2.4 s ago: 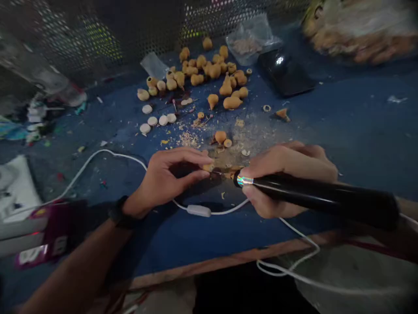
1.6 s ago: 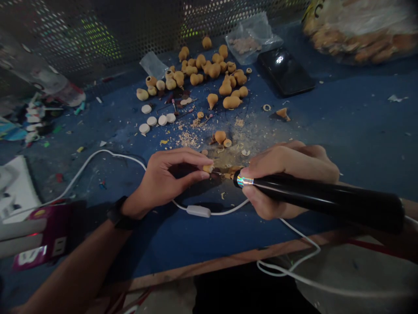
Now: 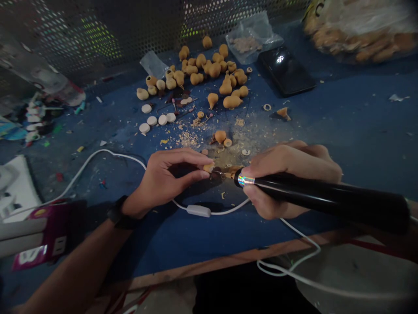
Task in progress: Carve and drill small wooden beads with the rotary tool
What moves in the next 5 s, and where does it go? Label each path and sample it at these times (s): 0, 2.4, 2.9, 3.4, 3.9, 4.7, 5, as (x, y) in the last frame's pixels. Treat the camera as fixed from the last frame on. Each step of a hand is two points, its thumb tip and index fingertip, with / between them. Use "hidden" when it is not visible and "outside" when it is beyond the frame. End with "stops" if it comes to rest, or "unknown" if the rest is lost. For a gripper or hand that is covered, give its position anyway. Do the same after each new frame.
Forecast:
black corded rotary tool: (320, 196) (325, 169) (318, 164) (316, 159) (275, 153) hidden hidden
small tan wooden bead: (209, 167) (210, 190) (221, 203) (217, 206) (210, 196) (193, 172) (193, 174)
thin metal tool bit: (219, 172) (224, 152) (225, 149) (226, 146) hidden hidden hidden
left hand: (213, 175)/(213, 166) (217, 198)/(210, 185) (226, 214)/(219, 205) (224, 217)/(217, 199) (215, 203)/(210, 193) (202, 183)/(195, 169) (202, 185)/(197, 168)
right hand: (246, 177)/(248, 183) (251, 153)/(256, 156) (250, 150)/(257, 149) (250, 147)/(257, 145) (237, 143)/(235, 134) (230, 147)/(215, 150) (208, 159)/(204, 162)

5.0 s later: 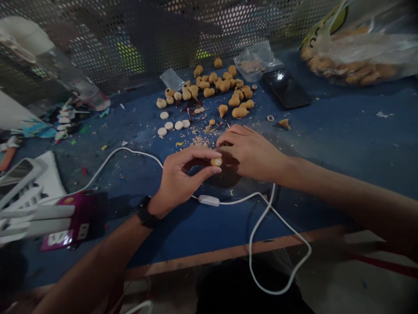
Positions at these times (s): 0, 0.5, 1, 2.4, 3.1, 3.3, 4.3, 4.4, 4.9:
small wooden cap piece: (233, 148) (228, 153) (220, 158) (219, 161) stops
left hand: (224, 170)/(219, 158) (220, 166)/(218, 154) (225, 168)/(218, 153) (227, 174)/(213, 165) (227, 175)/(216, 162) stops
right hand: (224, 155)/(219, 159) (226, 152)/(217, 157) (226, 158)/(217, 161) (226, 163)/(219, 167) stops

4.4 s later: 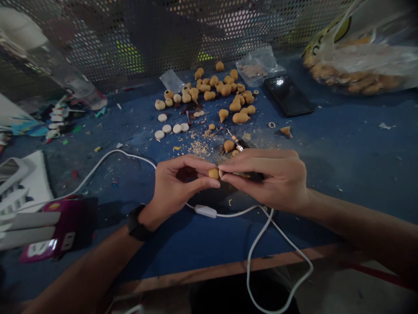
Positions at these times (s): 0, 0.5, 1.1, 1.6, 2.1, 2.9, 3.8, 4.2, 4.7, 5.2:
black corded rotary tool: (243, 147) (243, 147) (243, 147) (243, 147) (243, 147) (248, 145) (257, 155) (244, 185) (223, 204) (167, 156)
small tan wooden bead: (214, 174) (214, 173) (213, 173) (212, 173) (209, 162) (195, 152) hidden hidden hidden (201, 164)
small wooden cap piece: (221, 173) (221, 173) (220, 172) (219, 170) (224, 158) (233, 154) stops
thin metal tool bit: (229, 132) (229, 132) (229, 132) (229, 132) (229, 132) (227, 134) (225, 120) (211, 132) (190, 152) (198, 131)
left hand: (227, 190)/(215, 173) (227, 190)/(215, 171) (227, 187)/(214, 173) (227, 182)/(212, 171) (213, 166)/(211, 154) (198, 152)/(199, 146) (216, 189)/(211, 185) (235, 190)/(226, 170) (229, 188)/(222, 153) (189, 151)/(187, 144)
right hand: (224, 176)/(217, 181) (223, 176)/(217, 180) (223, 176)/(217, 179) (219, 172)/(215, 174) (225, 161)/(223, 168) (237, 147)/(236, 137) (238, 138)/(230, 132) (231, 162)/(220, 148) (228, 169)/(226, 167) (242, 140)/(235, 138)

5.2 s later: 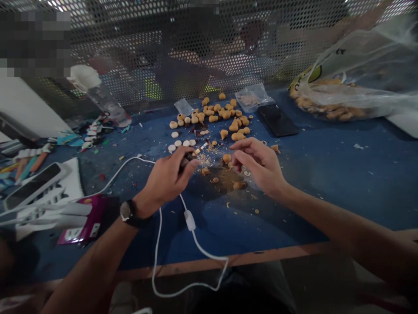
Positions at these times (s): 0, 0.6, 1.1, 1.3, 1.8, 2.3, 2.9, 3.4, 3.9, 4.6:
black corded rotary tool: (183, 162) (212, 178) (215, 181) (215, 181) (216, 181) (216, 181) (214, 181) (214, 180) (212, 181) (207, 179)
thin metal tool bit: (204, 146) (219, 174) hidden hidden hidden hidden hidden hidden hidden (219, 177)
left hand: (197, 160)/(196, 156) (209, 180)/(209, 181) (211, 185)/(209, 188) (211, 186)/(210, 189) (213, 186)/(211, 188) (212, 188)/(212, 187) (212, 188)/(213, 187) (214, 185)/(214, 185) (212, 183)/(211, 185) (206, 179)/(205, 179)
right hand: (236, 153)/(231, 152) (223, 178)/(223, 181) (222, 184)/(223, 188) (221, 185)/(222, 189) (221, 184)/(221, 189) (222, 186)/(225, 191) (221, 183)/(224, 189) (220, 184)/(225, 188) (220, 183)/(222, 185) (223, 176)/(223, 176)

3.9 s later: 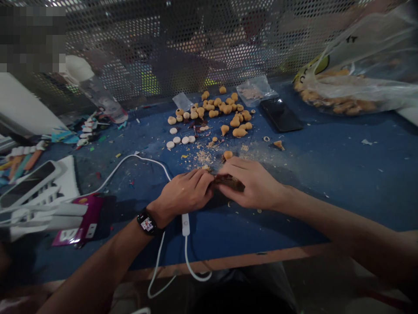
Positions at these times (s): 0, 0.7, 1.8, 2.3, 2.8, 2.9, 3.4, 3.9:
black corded rotary tool: (212, 180) (206, 178) (185, 163) (188, 162) (188, 162) (187, 162) (199, 172) (203, 175)
thin metal tool bit: hidden (219, 175) (216, 132) (200, 129) hidden hidden hidden hidden
thin metal tool bit: hidden hidden hidden hidden hidden hidden (224, 154) (219, 168)
left hand: (212, 182)/(211, 183) (205, 177)/(205, 177) (192, 158)/(190, 158) (193, 159)/(192, 158) (193, 159)/(191, 159) (193, 159)/(190, 159) (206, 172)/(202, 169) (207, 174)/(205, 174)
right hand: (221, 182)/(223, 184) (224, 175)/(224, 175) (218, 135)/(216, 131) (207, 129)/(205, 129) (205, 137)/(204, 142) (205, 136)/(204, 141) (231, 154)/(227, 156) (229, 169)/(224, 175)

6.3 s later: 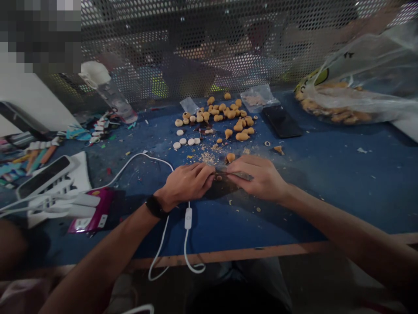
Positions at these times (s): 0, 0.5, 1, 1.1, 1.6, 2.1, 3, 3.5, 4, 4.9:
black corded rotary tool: (212, 175) (215, 179) (214, 181) (216, 181) (215, 180) (215, 177) (217, 171) (225, 172) (255, 149) (259, 156)
thin metal tool bit: (221, 173) (221, 176) hidden hidden hidden hidden (234, 163) (255, 144) (262, 109) (241, 118)
left hand: (211, 176)/(212, 173) (212, 181)/(216, 179) (211, 183)/(215, 183) (211, 183)/(214, 183) (213, 182)/(213, 183) (213, 182)/(213, 185) (219, 178)/(220, 163) (221, 183)/(230, 159) (215, 192)/(213, 193) (199, 221)/(197, 209)
right hand: (228, 175)/(225, 178) (226, 179)/(223, 183) (222, 184)/(222, 186) (224, 183)/(222, 186) (225, 181)/(222, 184) (227, 181)/(222, 184) (237, 162)/(237, 171) (223, 180)/(226, 175) (255, 136)/(250, 145) (251, 139)/(245, 150)

